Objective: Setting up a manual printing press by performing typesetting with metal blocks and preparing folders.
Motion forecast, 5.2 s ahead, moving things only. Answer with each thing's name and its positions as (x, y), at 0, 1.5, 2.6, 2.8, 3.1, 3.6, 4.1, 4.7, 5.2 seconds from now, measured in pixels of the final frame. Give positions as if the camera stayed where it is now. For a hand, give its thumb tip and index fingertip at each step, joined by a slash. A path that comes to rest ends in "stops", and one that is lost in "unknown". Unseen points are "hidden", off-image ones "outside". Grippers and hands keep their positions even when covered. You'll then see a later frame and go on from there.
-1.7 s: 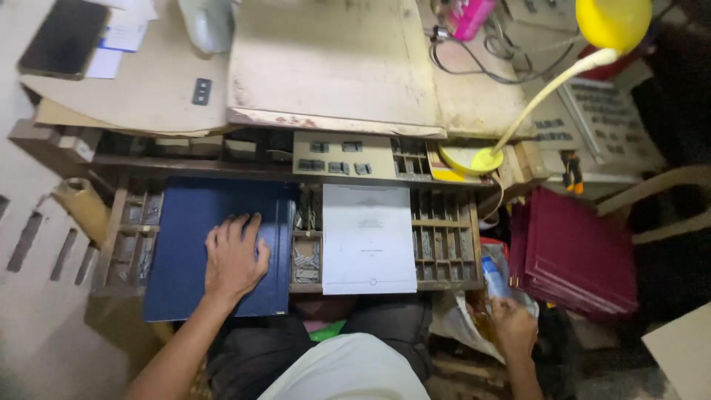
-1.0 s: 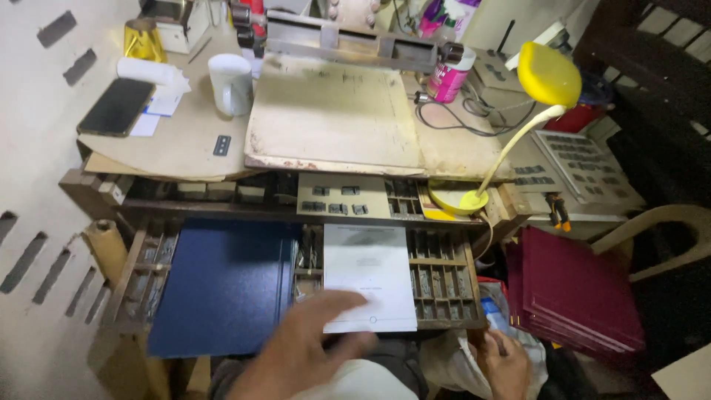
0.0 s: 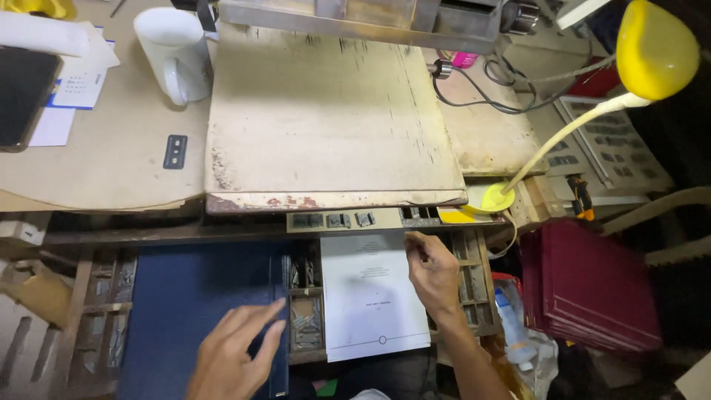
left hand: (285, 327)/(287, 299) (317, 247)/(323, 243) (314, 243)/(325, 241) (315, 245)/(327, 237) (246, 244)/(246, 260) (44, 97)/outside (46, 105)/outside (296, 249)/(290, 218) (300, 248)/(296, 221)
right hand: (408, 246)/(405, 234) (360, 237)/(359, 229) (362, 231)/(357, 222) (362, 231)/(358, 221) (380, 248)/(383, 232) (400, 295)/(405, 286) (381, 299)/(383, 284) (321, 239)/(317, 218) (325, 246)/(327, 213)

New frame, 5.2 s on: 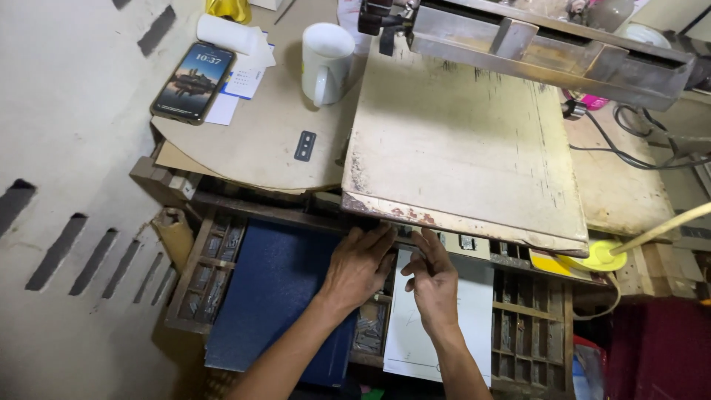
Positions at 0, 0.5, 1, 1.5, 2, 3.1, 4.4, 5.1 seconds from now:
line of metal type: hidden hidden hidden hidden hidden (584, 90) (547, 76) (547, 76)
dark clamp knob: outside outside outside outside outside outside outside (697, 80)
left hand: (391, 255)/(394, 230) (387, 243)/(394, 224) (399, 232)/(391, 220) (401, 238)/(394, 224) (385, 246)/(397, 235) (585, 94)/(570, 123) (500, 141)/(494, 144) (465, 155)/(455, 166)
right hand: (415, 259)/(422, 229) (429, 259)/(427, 232) (414, 233)/(410, 238) (408, 237)/(411, 242) (403, 244)/(404, 232) (621, 118)/(610, 106) (701, 100)/outside outside

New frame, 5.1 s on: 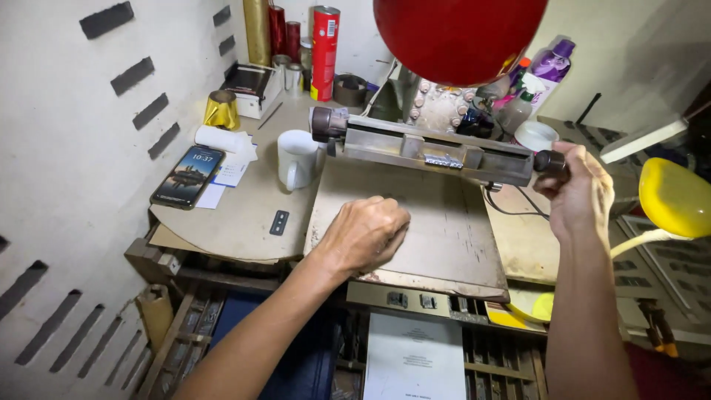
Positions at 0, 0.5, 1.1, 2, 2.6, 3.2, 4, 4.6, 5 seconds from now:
left hand: (399, 222)/(394, 231) (400, 222)/(394, 232) (399, 225)/(393, 236) (407, 233)/(399, 239) (409, 233)/(397, 240) (412, 233)/(398, 239) (415, 235)/(409, 233) stops
right hand: (575, 146)/(557, 146) (574, 154)/(560, 145) (578, 155)/(566, 150) (560, 166)/(547, 158) (555, 171)/(549, 152) (564, 160)/(542, 162) (573, 170)/(556, 155) (564, 168)/(547, 164) (560, 176)/(550, 158)

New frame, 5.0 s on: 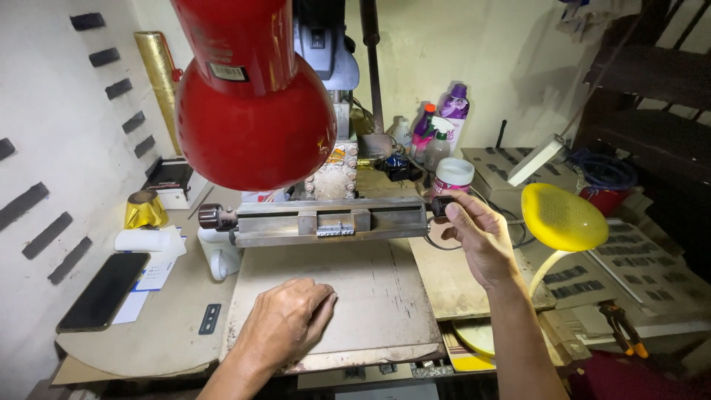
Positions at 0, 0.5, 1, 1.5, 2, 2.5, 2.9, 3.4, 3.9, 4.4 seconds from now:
small metal spacer: hidden hidden hidden (345, 230) (341, 231) (346, 231) (346, 229) (344, 230) (341, 230) (357, 293)
left hand: (330, 300)/(328, 299) (330, 299)/(323, 305) (328, 301)/(317, 311) stops
right hand: (449, 211)/(441, 195) (422, 260)/(409, 242) (355, 250)/(349, 232) (344, 240)/(337, 230) (349, 239)/(337, 234) (350, 242)/(342, 227) (348, 240)/(340, 232) (349, 238)/(339, 227) (349, 235)/(340, 234) (367, 304)/(360, 304)

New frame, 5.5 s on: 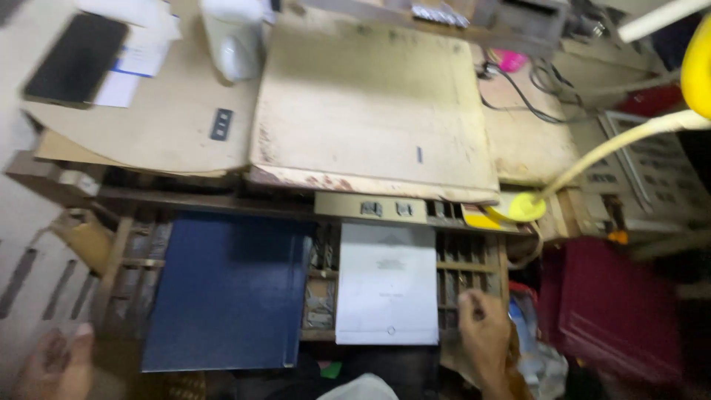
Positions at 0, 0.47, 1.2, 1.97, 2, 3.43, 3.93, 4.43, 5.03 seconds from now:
blue hardcover folder: (231, 291) (231, 291) (232, 310) (246, 308) stops
wooden type case with narrow compartments: (321, 280) (322, 276) (324, 299) stops
left hand: (90, 320)/(69, 331) (101, 305)/(104, 302) (168, 362)/(175, 360) (159, 210)/(156, 206) (165, 203)/(157, 207) (201, 247)/(197, 244) (221, 297)/(225, 288) stops
right hand: (463, 301)/(464, 297) (502, 292)/(503, 305) (393, 315)/(391, 303) (481, 222)/(479, 254) (480, 221)/(475, 249) unknown

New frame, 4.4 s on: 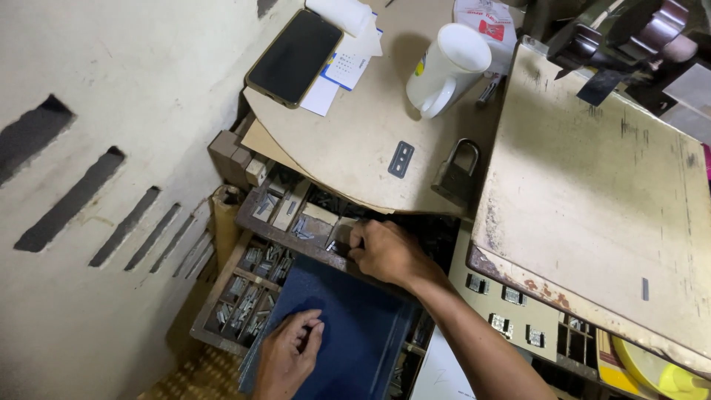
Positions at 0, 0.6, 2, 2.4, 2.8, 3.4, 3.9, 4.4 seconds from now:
small metal spacer: hidden hidden (381, 306) (413, 334) (420, 343) (429, 347) (428, 346) (536, 333)
left hand: (319, 326)/(321, 312) (321, 323)/(322, 312) (376, 324)/(375, 301) (407, 344)/(411, 323) (416, 355)/(419, 335) (424, 360)/(425, 338) (424, 357)/(424, 335) (536, 389)/(582, 364)
right hand: (353, 253)/(351, 258) (358, 241)/(355, 248) (383, 310)/(387, 315) (421, 349)/(428, 325) (427, 362)/(435, 336) (435, 367)/(443, 339) (435, 363)/(441, 339) outside

